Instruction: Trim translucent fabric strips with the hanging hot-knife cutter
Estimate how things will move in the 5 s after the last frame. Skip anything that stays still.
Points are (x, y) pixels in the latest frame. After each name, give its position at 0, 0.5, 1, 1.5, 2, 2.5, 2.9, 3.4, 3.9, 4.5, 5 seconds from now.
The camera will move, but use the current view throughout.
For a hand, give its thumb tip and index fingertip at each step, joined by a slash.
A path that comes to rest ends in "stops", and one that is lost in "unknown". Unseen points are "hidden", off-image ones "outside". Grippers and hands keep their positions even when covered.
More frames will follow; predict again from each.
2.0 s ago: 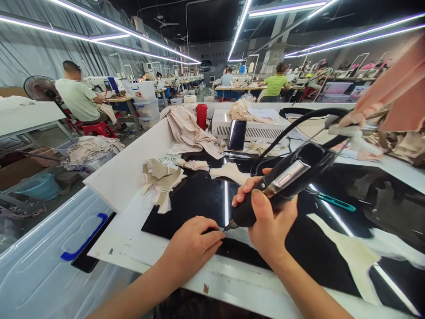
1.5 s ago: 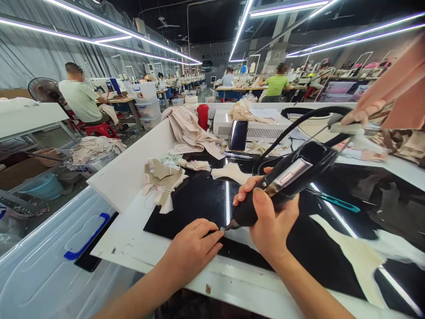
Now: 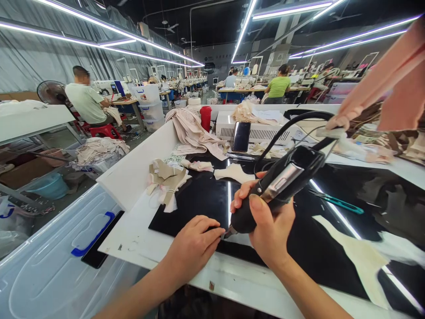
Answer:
black hot-knife cutter: (279, 186) (347, 199) (344, 185) (313, 176) (314, 177) (319, 185) (318, 195) (352, 180) (342, 181) (327, 183) (331, 188)
translucent fabric strip: (239, 238) (253, 238) (253, 232) (255, 234) (254, 234) (252, 238) (246, 239) (250, 230) (246, 229) (245, 232) (246, 234)
left hand: (218, 236)/(227, 233) (223, 238)/(228, 238) (236, 243)/(246, 226) (251, 262)/(252, 223) (254, 265)/(254, 224) (253, 264)/(255, 224) (252, 265)/(255, 224) (227, 223)/(228, 225) (258, 259)/(259, 226) (259, 266)/(262, 227) (258, 266)/(263, 229)
right hand: (248, 192)/(260, 178) (299, 201)/(313, 186) (302, 187)/(316, 175) (280, 180)/(292, 168) (277, 183)/(288, 171) (281, 192)/(289, 177) (278, 201)/(286, 184) (302, 189)/(322, 171) (300, 187)/(314, 172) (289, 187)/(302, 175) (290, 194)/(302, 180)

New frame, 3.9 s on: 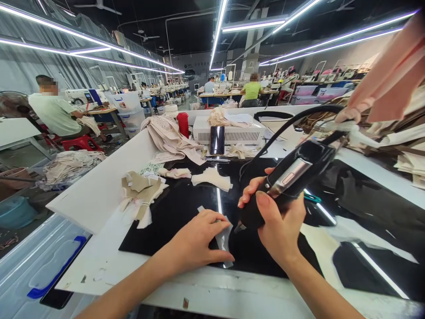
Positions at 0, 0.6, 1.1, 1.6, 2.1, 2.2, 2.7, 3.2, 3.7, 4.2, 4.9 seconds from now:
black hot-knife cutter: (286, 182) (278, 185) (280, 189) (293, 202) (315, 184) (316, 181) (299, 192) (299, 192) (301, 191) (301, 200) (317, 182)
translucent fabric strip: (222, 234) (221, 238) (222, 239) (223, 241) (233, 228) (236, 232) (231, 243) (233, 243) (235, 234) (234, 236) (235, 240)
left hand: (234, 264)/(234, 230) (235, 271)/(237, 230) (234, 272)/(238, 232) (232, 270)/(237, 232) (225, 240)/(228, 238) (228, 244)/(232, 245) (231, 255)/(237, 247) (230, 254)/(239, 245) (232, 269)/(241, 247) (232, 271)/(242, 249) (240, 265)/(247, 235)
right hand: (254, 190)/(267, 174) (247, 191)/(258, 177) (246, 199)/(257, 183) (252, 214)/(260, 194) (275, 192)/(289, 177) (279, 187)/(294, 174) (261, 201)/(273, 183) (259, 200)/(272, 184) (261, 201)/(273, 185) (260, 213)/(270, 192) (280, 186)/(295, 174)

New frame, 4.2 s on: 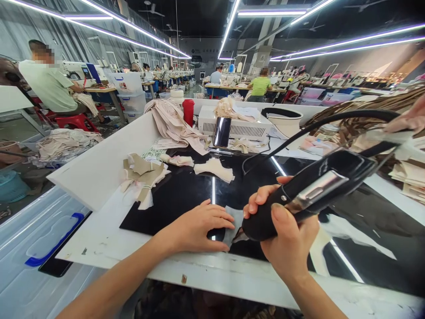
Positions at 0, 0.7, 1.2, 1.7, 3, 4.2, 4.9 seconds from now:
black hot-knife cutter: (309, 192) (331, 176) (316, 175) (324, 171) (366, 166) stops
translucent fabric strip: (232, 223) (233, 227) (233, 226) (234, 226) (226, 224) (211, 167) (216, 167)
left hand: (228, 254)/(239, 235) (236, 250)/(245, 224) (236, 249)/(241, 224) (234, 249)/(241, 224) (227, 207)/(223, 207) (209, 160)/(214, 148) (212, 162)/(215, 155)
right hand: (269, 200)/(280, 182) (290, 178)/(305, 168) (281, 178)/(294, 167) (289, 173)/(304, 165) (235, 206)/(228, 202) (223, 167)/(219, 170) (214, 208)/(211, 208)

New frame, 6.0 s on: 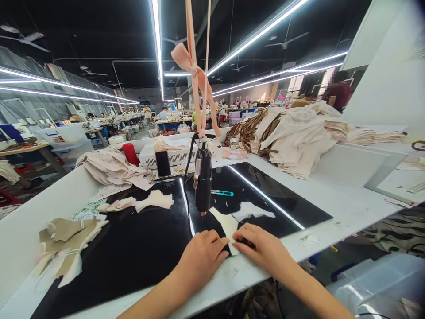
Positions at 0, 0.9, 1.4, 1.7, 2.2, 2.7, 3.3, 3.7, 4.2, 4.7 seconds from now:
translucent fabric strip: (228, 227) (228, 227) (247, 204) (224, 235) (199, 261) (186, 264) (170, 264) (167, 272) (170, 247) (172, 241)
left hand: (226, 252)/(229, 243) (232, 260)/(233, 241) (232, 257)/(233, 240) (220, 236)/(228, 243) (204, 249)/(207, 249) (181, 252)/(180, 256) (168, 247)/(164, 252) (167, 252)/(167, 257) (167, 238)/(166, 245) (163, 243)/(167, 245)
right hand: (236, 241)/(235, 245) (238, 228)/(239, 235) (252, 200)/(248, 203) (245, 230)/(238, 239) (208, 250)/(207, 265) (198, 260)/(198, 264) (186, 265)/(193, 273) (189, 246)/(186, 256) (185, 244)/(182, 252) (215, 233)/(211, 237)

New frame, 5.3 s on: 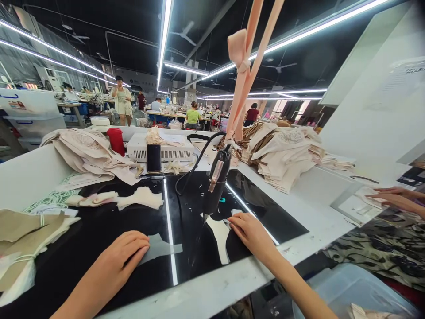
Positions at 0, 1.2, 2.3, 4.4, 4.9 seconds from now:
translucent fabric strip: (236, 214) (232, 216) (256, 205) (146, 292) (148, 276)
left hand: (147, 249)/(150, 248) (146, 249)/(149, 248) (145, 248)/(149, 245) (134, 268)/(130, 281) (131, 267)/(120, 289)
right hand: (231, 223)/(226, 223) (232, 221)/(229, 223) (267, 196)/(263, 198) unknown

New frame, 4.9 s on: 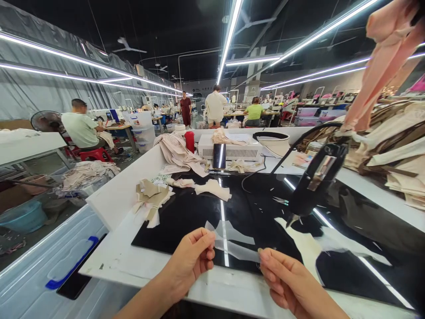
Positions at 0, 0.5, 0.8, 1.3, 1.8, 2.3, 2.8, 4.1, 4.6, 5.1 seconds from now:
translucent fabric strip: (232, 232) (232, 232) (232, 232) (232, 232) (232, 232) (227, 231) (227, 232) (228, 226) (237, 237) (239, 238)
translucent fabric strip: (230, 246) (230, 252) (230, 260) (233, 247) (231, 233) (227, 233) (227, 233) (228, 227) (237, 236) (239, 238)
left hand: (219, 232)/(207, 246) (220, 239)/(212, 248) (228, 269)/(219, 268) (225, 228)/(223, 231) (230, 226)/(226, 231) (220, 231)/(219, 233) (220, 232)/(218, 235) (235, 240)/(232, 237) (233, 241)/(232, 240) (235, 242)/(233, 244)
right hand: (257, 247)/(270, 277) (262, 267)/(254, 278) (249, 239)/(235, 254) (232, 235)/(237, 251) (237, 230)/(235, 236) (234, 228)/(232, 233) (234, 230)/(232, 235) (235, 234)/(232, 236) (263, 239)/(252, 225) (314, 187)/(314, 169)

